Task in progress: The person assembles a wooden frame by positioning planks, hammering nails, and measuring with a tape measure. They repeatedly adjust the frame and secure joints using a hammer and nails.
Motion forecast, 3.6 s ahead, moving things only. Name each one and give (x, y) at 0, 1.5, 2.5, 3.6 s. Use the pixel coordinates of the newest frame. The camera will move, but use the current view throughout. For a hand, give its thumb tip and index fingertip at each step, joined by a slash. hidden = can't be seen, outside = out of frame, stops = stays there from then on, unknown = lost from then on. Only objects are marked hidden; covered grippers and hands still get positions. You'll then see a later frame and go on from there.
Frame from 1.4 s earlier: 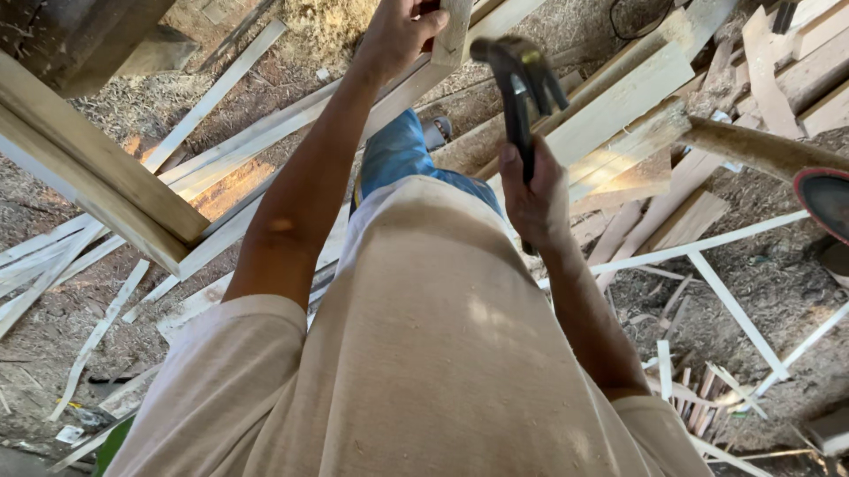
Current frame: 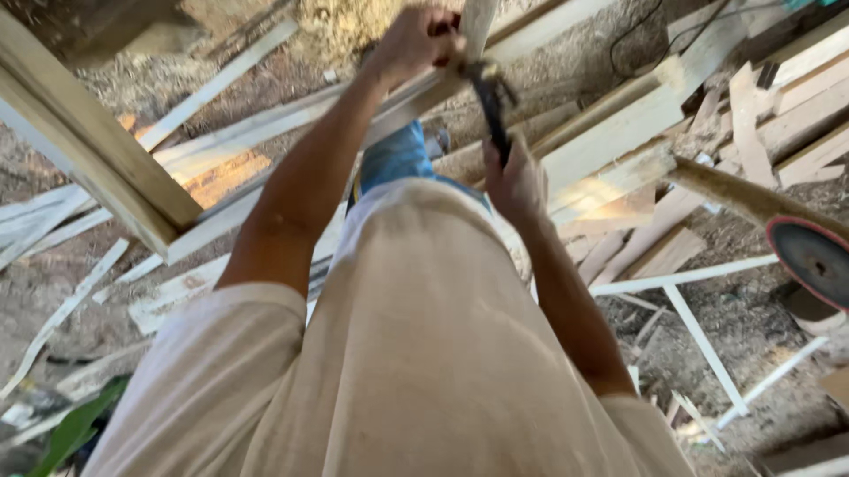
black-handled claw hammer: (494, 117) (504, 132) (736, 22) outside
long thin wooden brace strip: (478, 20) outside stops
left hand: (464, 39)/(462, 29) outside (551, 8)/(545, 5) (572, 38)/outside
right hand: (492, 132)/(506, 135) (492, 154)/(502, 172) (711, 30)/(689, 54) outside

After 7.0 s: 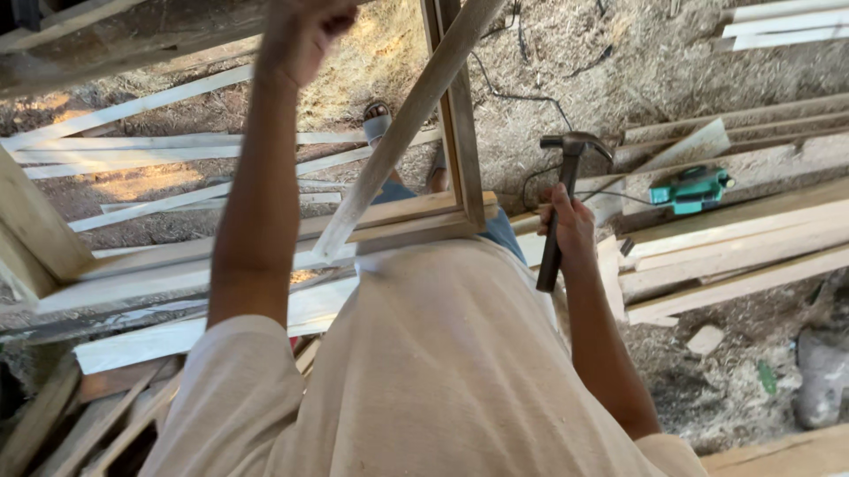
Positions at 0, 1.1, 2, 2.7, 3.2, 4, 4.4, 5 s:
black-handled claw hammer: (564, 192) (504, 88) (537, 57) (486, 121) (455, 70) (571, 154) (591, 96) (520, 86)
long thin wooden brace strip: (448, 60) (441, 47) (433, 42) (445, 40) (477, 19) (473, 24) (473, 24) outside
left hand: (361, 11)/(354, 0) (444, 38)/(443, 39) (442, 69)/(414, 30) (451, 85)/(431, 47) (475, 64)/(474, 36) (507, 90)/(519, 72) (461, 10)/(465, 1) (479, 9)/(480, 1)
right hand: (561, 186)/(545, 194) (498, 122)/(510, 112) (520, 102)/(528, 108) (538, 112)/(466, 103) (495, 118)/(451, 73) (556, 186)/(565, 145) (561, 147)/(568, 115) (512, 112)/(526, 103)

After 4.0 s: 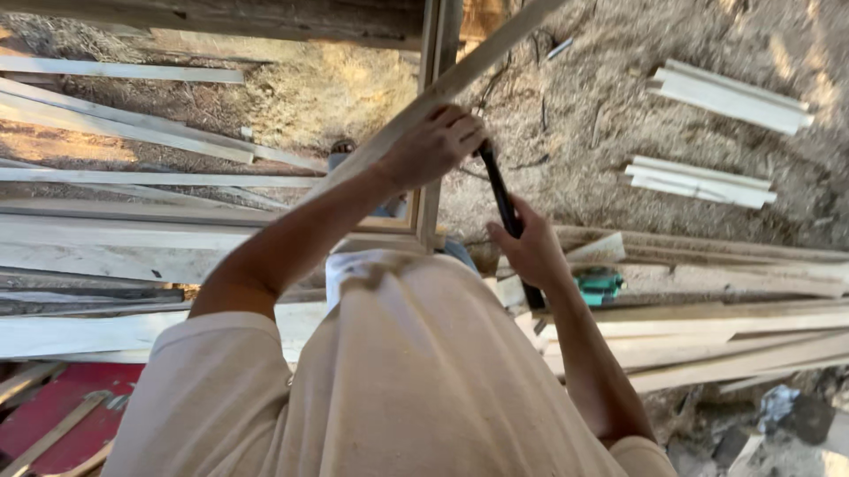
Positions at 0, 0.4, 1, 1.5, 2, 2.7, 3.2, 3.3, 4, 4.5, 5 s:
black-handled claw hammer: (504, 205) (526, 160) (477, 140) (506, 141) (498, 157) (489, 128) (548, 115) (486, 115) (521, 112) (497, 120) (460, 112)
long thin wooden brace strip: (444, 90) (444, 90) (474, 65) (452, 83) (447, 83) (446, 69) (443, 81) (438, 86) (426, 98) (420, 98) (406, 105)
left hand: (465, 144)/(477, 132) (445, 75)/(449, 70) (458, 79)/(460, 73) (445, 115)/(432, 83) (440, 116)/(432, 72) (451, 107)/(437, 61) (450, 118)/(431, 70) (442, 118)/(421, 94) (430, 114)/(406, 91) (423, 113)/(404, 96) (409, 112)/(388, 94)
right hand: (488, 225)/(501, 198) (498, 191)/(508, 170) (467, 157)/(478, 155) (486, 166)/(488, 171) (481, 182)/(487, 181) (475, 158)/(480, 154) (508, 155)/(511, 147) (482, 144)/(490, 147) (494, 141)/(495, 142) (475, 141)/(486, 143) (452, 133)/(467, 131)

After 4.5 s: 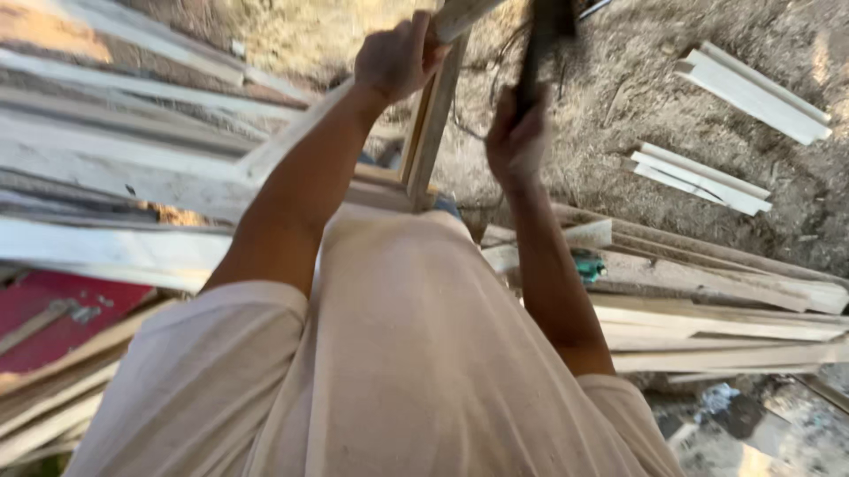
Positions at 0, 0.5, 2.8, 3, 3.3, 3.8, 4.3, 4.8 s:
black-handled claw hammer: (535, 64) (492, 48) (495, 93) (506, 89) (481, 96) (493, 90) (539, 100) (530, 84)
long thin wooden brace strip: (451, 21) (435, 31) outside outside outside outside outside outside
left hand: (448, 44)/(429, 19) (433, 40)/(411, 13) unknown
right hand: (505, 85)/(516, 89) (479, 72)/(496, 74) (473, 108)/(476, 125) (477, 97)/(471, 118) (453, 115)/(452, 128) (460, 111)/(454, 118) (507, 114)/(501, 129) (508, 107)/(511, 116)

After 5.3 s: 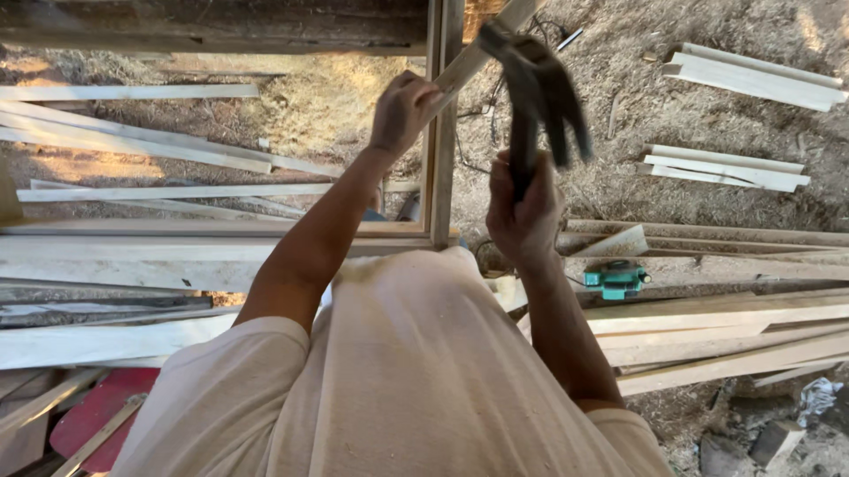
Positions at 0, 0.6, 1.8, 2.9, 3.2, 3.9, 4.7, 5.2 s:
black-handled claw hammer: (524, 133) (497, 121) (445, 155) (339, 241) (353, 237) (341, 244) outside outside
long thin wooden brace strip: (458, 73) (437, 12) stops
left hand: (437, 92)/(436, 90) (222, 182)/(220, 182) (263, 252)/(267, 250) (304, 258)/(276, 248) (304, 260)/(276, 257) (301, 258)/(292, 258) (272, 323)/(273, 326) (324, 241)/(318, 238)
right hand: (498, 167)/(503, 166) (483, 140)/(492, 141) (420, 195)/(423, 200) (328, 272)/(336, 268) (339, 269)/(347, 259) (337, 275)/(351, 258) (230, 22)/(241, 49) (412, 167)/(418, 172)

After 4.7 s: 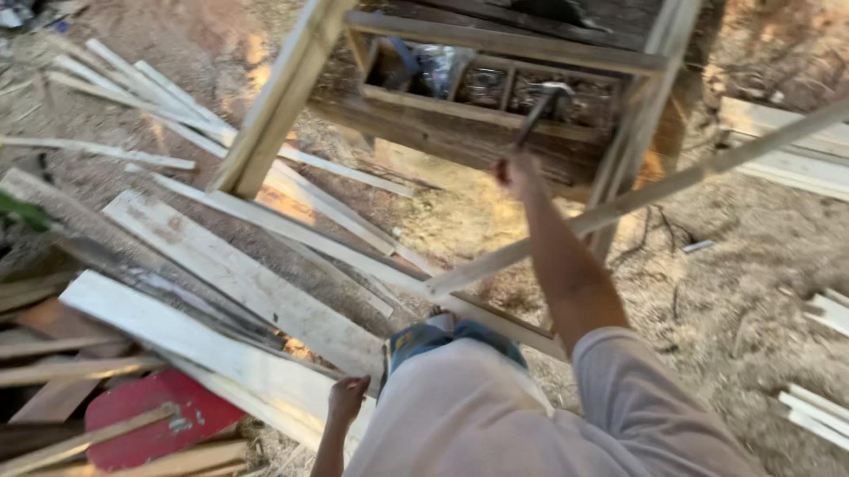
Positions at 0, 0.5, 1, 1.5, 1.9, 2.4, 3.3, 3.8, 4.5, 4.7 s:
left hand: (375, 366)/(369, 373) (472, 302)/(463, 301) (606, 197)/(573, 208) (678, 232)/(675, 232) (798, 261)/(777, 263) outside outside outside outside outside
right hand: (495, 131)/(493, 146) (585, 264)/(585, 272) (721, 430)/(709, 443) outside outside outside outside outside outside outside

